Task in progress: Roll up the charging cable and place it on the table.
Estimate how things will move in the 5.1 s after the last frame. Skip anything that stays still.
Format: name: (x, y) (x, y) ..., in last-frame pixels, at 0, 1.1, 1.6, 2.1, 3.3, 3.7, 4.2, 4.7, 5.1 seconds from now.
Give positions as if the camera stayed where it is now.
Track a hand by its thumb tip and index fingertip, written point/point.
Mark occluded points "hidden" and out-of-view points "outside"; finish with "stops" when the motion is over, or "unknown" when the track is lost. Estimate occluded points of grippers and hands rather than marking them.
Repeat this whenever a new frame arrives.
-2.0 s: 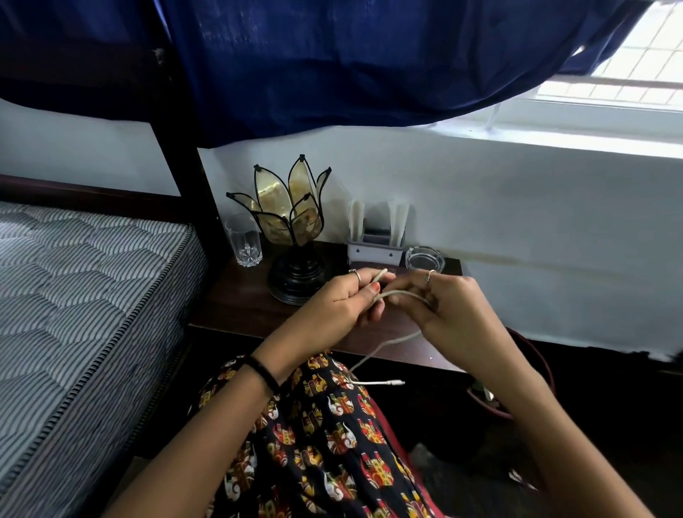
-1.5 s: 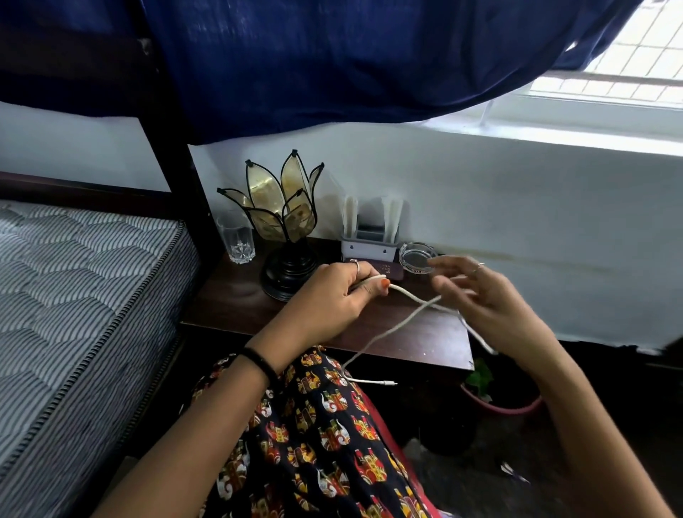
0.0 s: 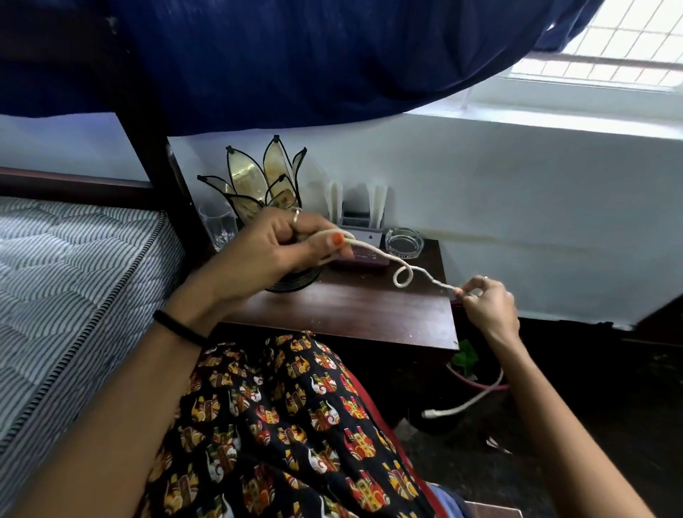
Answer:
white charging cable: (403, 269) (401, 240) (383, 241) (354, 197) (413, 250) (369, 268) (387, 240) (436, 250) (408, 240)
left hand: (342, 234)/(356, 251) (390, 215)/(397, 254) (383, 195)/(410, 188) (363, 204)/(370, 186) (393, 199)/(419, 225) (383, 197)/(405, 193) (396, 249)/(406, 248) (406, 241)/(420, 277) (402, 222)/(438, 258)
right hand: (454, 288)/(460, 292) (445, 226)/(424, 248) (366, 284)/(349, 307) (368, 323)/(356, 300) (414, 267)/(380, 281) (355, 348)/(344, 335) (391, 293)/(385, 283) (407, 253)/(408, 243) (427, 238)/(402, 249)

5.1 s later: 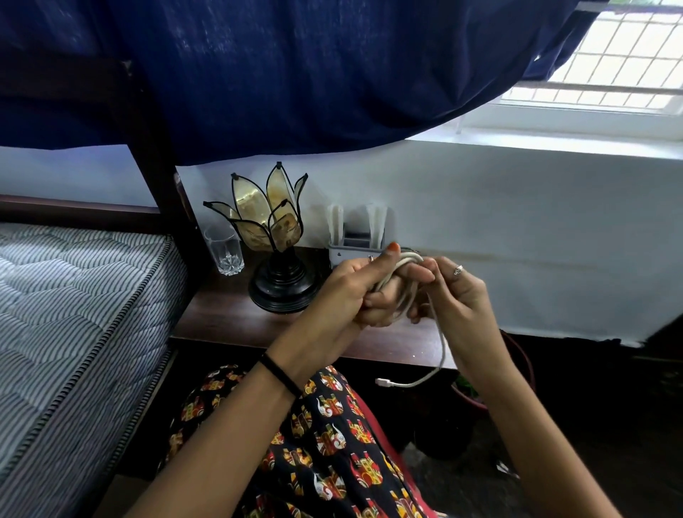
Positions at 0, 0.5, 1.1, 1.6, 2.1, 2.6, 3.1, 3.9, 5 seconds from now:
white charging cable: (406, 262) (387, 270) (366, 271) (431, 288) (389, 304) (388, 310) (389, 311) (379, 321) (359, 312)
left hand: (399, 246)/(434, 279) (373, 232)/(408, 241) (381, 282)/(385, 276) (400, 290)/(408, 324) (358, 251)/(376, 289) (361, 264)/(373, 295) (359, 264)/(369, 293) (363, 276)/(367, 310) (342, 279)/(345, 313)
right hand: (424, 260)/(400, 271) (361, 327)/(345, 348) (393, 330)/(393, 333) (395, 290)/(401, 287) (398, 270)/(377, 298) (396, 279)/(380, 299) (388, 301)/(371, 306) (386, 323)/(380, 315) (353, 336)/(351, 324)

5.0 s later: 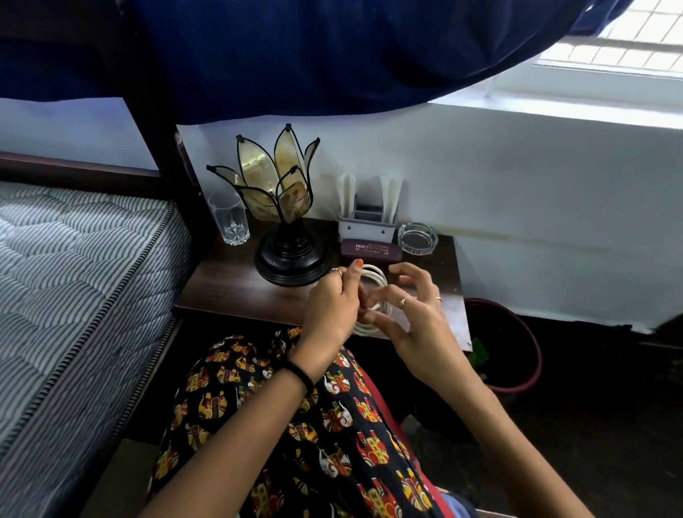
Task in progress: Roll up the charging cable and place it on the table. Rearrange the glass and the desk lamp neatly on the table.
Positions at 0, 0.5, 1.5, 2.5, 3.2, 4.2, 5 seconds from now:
white charging cable: (376, 294) (360, 293) (386, 299) (399, 286) stops
clear drinking glass: (231, 219) (231, 219) (231, 219) (231, 219) (231, 219) (216, 222) (397, 254)
left hand: (355, 256)/(358, 292) (339, 259)/(349, 290) (374, 293)/(379, 291) (388, 290)/(385, 282) (317, 290)/(311, 282) (247, 308)/(223, 281) (311, 306)/(295, 289)
right hand: (365, 317)/(363, 305) (363, 325)/(355, 311) (392, 310)/(397, 298) (408, 291)/(414, 285) (356, 281)/(355, 271) (215, 230)/(223, 226) (398, 278)/(407, 270)

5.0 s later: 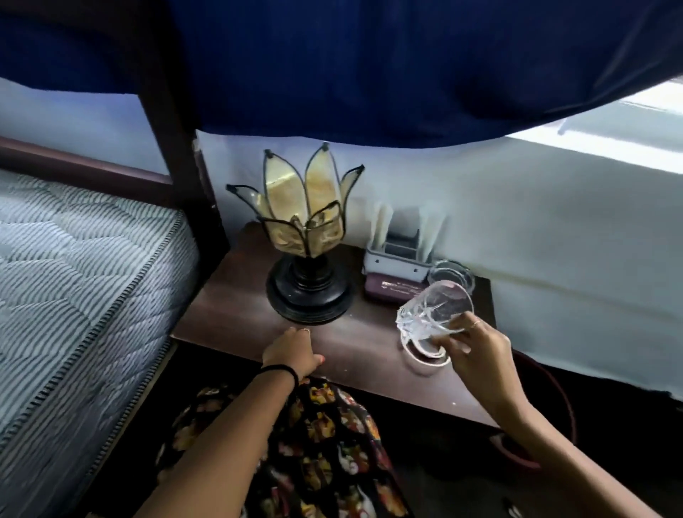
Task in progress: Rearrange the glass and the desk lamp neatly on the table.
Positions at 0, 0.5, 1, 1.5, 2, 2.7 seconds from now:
clear drinking glass: (433, 310) (475, 255) (460, 262) stops
lotus-shaped desk lamp: (305, 235) (305, 235) (305, 235) (305, 235) (301, 230) (281, 220)
left hand: (325, 355)/(307, 330) (335, 367)/(319, 347) (333, 365)/(318, 341) (337, 365)/(320, 331) (322, 272)/(294, 261) (297, 245)/(290, 248)
right hand: (433, 340)/(446, 334) (469, 267)/(484, 269) (456, 269)/(467, 270) (458, 276)/(469, 258) (324, 330)/(339, 293) (306, 298)/(315, 269)

